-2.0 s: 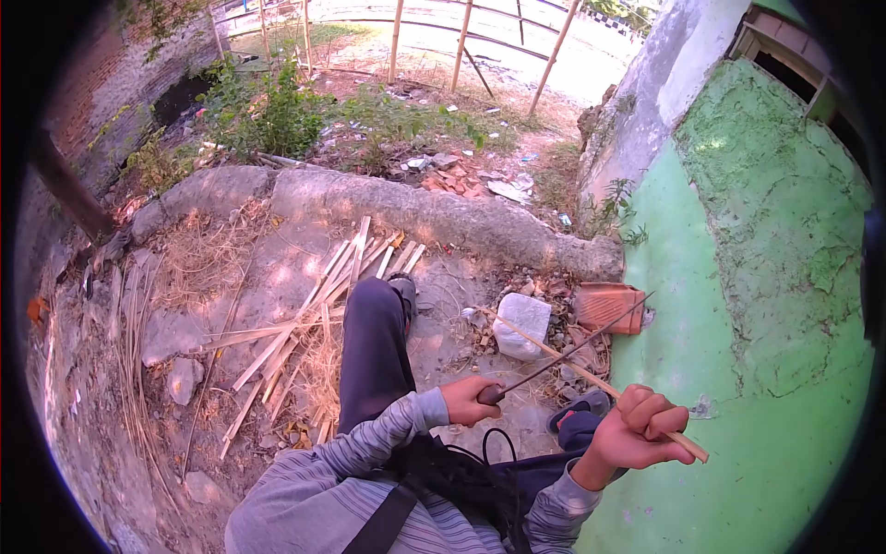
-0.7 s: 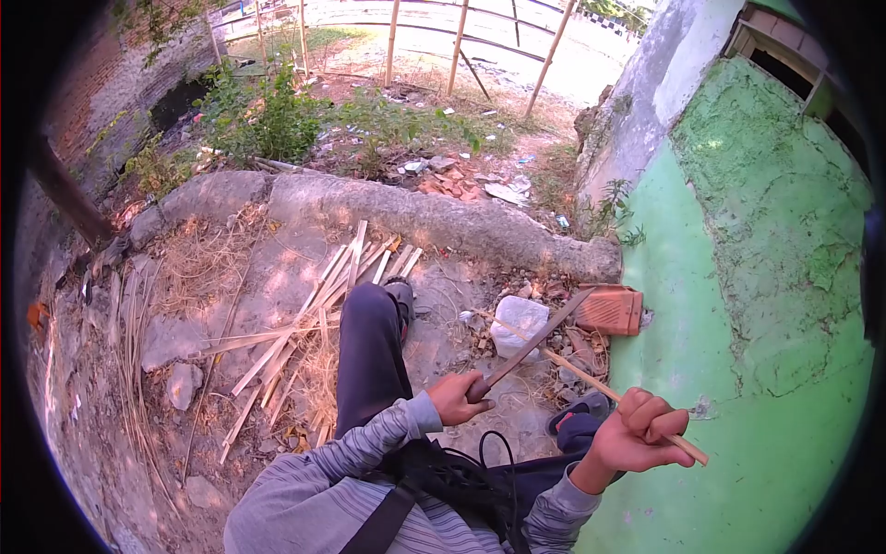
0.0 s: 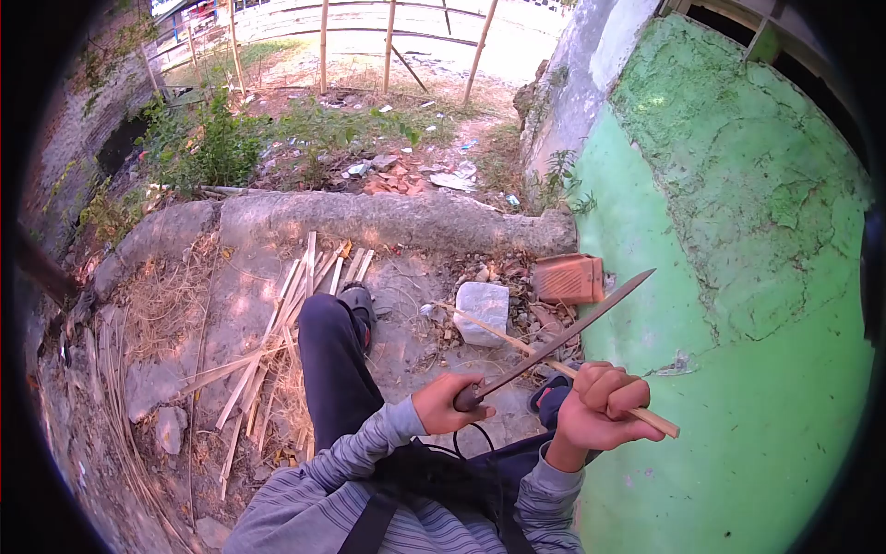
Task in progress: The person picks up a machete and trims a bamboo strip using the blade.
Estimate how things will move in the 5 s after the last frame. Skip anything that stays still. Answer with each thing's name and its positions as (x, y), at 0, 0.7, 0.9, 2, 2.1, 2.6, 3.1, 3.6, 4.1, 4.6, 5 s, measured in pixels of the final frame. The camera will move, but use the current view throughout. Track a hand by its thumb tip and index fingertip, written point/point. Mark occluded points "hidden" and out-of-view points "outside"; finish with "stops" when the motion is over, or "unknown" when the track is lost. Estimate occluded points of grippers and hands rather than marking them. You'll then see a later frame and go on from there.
machete with dark handle: (551, 346) (529, 338) (530, 338) (532, 338) (534, 338) (540, 341) (547, 346) (523, 339) (546, 347) (522, 339) (512, 334)
left hand: (493, 409)/(473, 397) (477, 410)/(480, 389) (478, 407)/(473, 393) (477, 402)/(478, 382) (478, 405)/(481, 383) (477, 410)/(485, 387) (479, 407)/(481, 388) (462, 405)/(461, 393) (471, 405)/(470, 391) (461, 401)/(466, 382) (456, 393)/(451, 386)
right hand: (668, 435)/(612, 407) (669, 442)/(616, 413) (669, 441)/(616, 412) (681, 433)/(634, 408) (679, 432)/(631, 409) (677, 434)/(628, 410) (678, 434)/(631, 410) (666, 437)/(613, 407) unknown

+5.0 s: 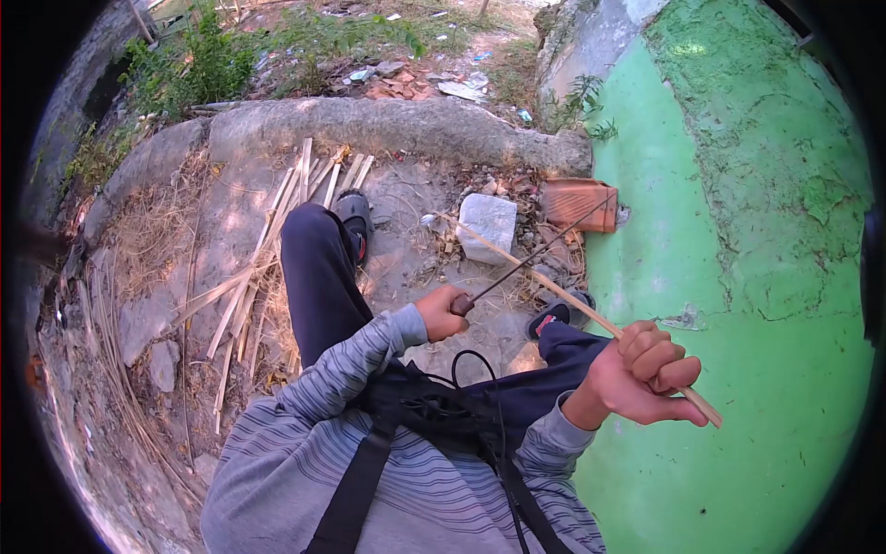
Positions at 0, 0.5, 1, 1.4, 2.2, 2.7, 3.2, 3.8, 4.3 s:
machete with dark handle: (529, 259) (536, 267) (504, 256) (449, 240) (422, 244) (434, 234) (466, 230) (505, 257) (500, 260)
long bamboo strip: (573, 301) (580, 308) (578, 306) (583, 306) (586, 304) (598, 304) (638, 350) (644, 338) (638, 321)
left hand: (461, 321)/(455, 312) (469, 324)/(464, 316) (453, 306)/(447, 301) (431, 281)/(426, 281) (416, 288)/(409, 288) (424, 281)/(415, 273) (451, 283)/(441, 273) (482, 307)/(470, 299) (478, 305)/(469, 298)
right hand: (706, 420)/(659, 379) (707, 422)/(666, 385) (706, 426)/(662, 387) (706, 424)/(663, 382) (711, 418)/(671, 382) (724, 402)/(693, 378) (775, 496)/(757, 477) (791, 469)/(770, 453) (801, 435)/(779, 426)

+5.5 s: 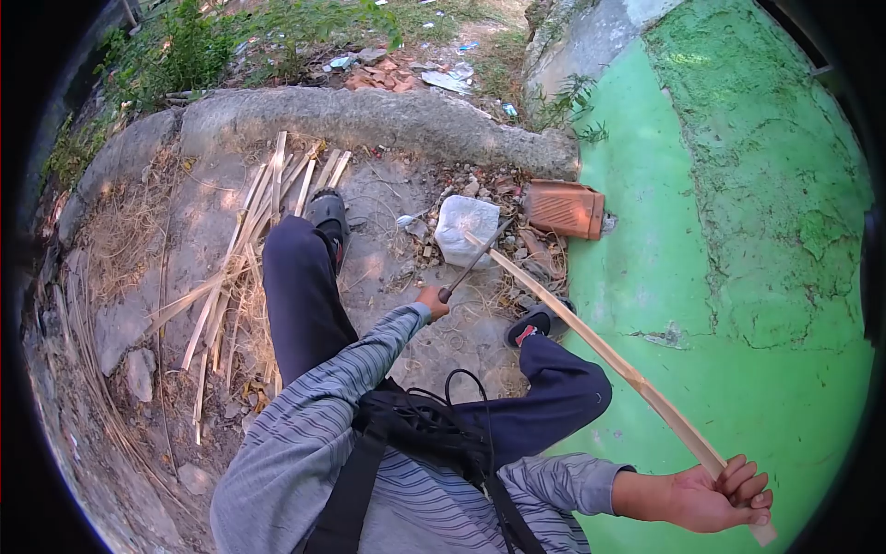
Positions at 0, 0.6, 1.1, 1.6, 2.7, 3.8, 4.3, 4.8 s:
machete with dark handle: (475, 260) (495, 267) (527, 275) (540, 281) (507, 274) (464, 259) (524, 284) (423, 220)
long bamboo strip: (617, 364) (621, 367) (619, 363) (623, 372) (618, 373) (630, 363) (644, 440) (647, 385)
left hand: (446, 308)/(439, 303) (466, 320)/(458, 314) (474, 320)/(469, 315) (487, 332)/(481, 324) (469, 320)/(463, 313) (438, 311)/(433, 305) (457, 335)/(448, 320) (402, 316)/(382, 313)
right hand: (769, 511)/(751, 496) (767, 508)/(747, 497) (763, 503)/(744, 495) (761, 512)/(741, 503) (762, 517)/(739, 508) (770, 510)/(745, 497) outside (689, 471)/(653, 425)

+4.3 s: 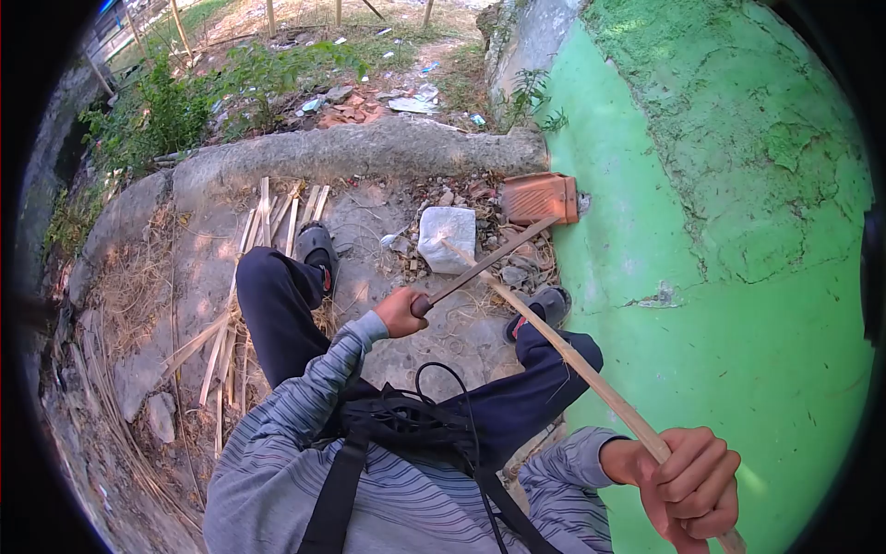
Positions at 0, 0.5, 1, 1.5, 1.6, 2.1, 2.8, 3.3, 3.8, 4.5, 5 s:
machete with dark handle: (483, 265) (371, 219) (388, 258) (431, 284) (439, 280) (466, 264) (478, 266) (484, 274) (458, 260) (442, 259) (473, 291)
long bamboo strip: (588, 374) (525, 285) (458, 316) (476, 306) (483, 297) (476, 281) (481, 290) (477, 297) (467, 295) stops
left hand: (428, 323)/(418, 310) (368, 308)/(349, 308) (367, 332)/(347, 335) (393, 356)/(370, 355) (401, 356)/(379, 354) (434, 339)/(409, 343) (437, 344)/(416, 343) (434, 350)/(413, 349) (419, 337)/(402, 336) (416, 328)/(398, 328) (414, 363)/(397, 359)
right hand: outside/(687, 519) (614, 384)/(579, 347) (571, 472)/(511, 401) (585, 428)/(523, 396) (596, 413)/(537, 385) (609, 393)/(552, 367) (612, 408)/(558, 383) (598, 414)/(548, 389) (591, 424)/(536, 391) (576, 433)/(532, 404) (561, 436)/(523, 405)

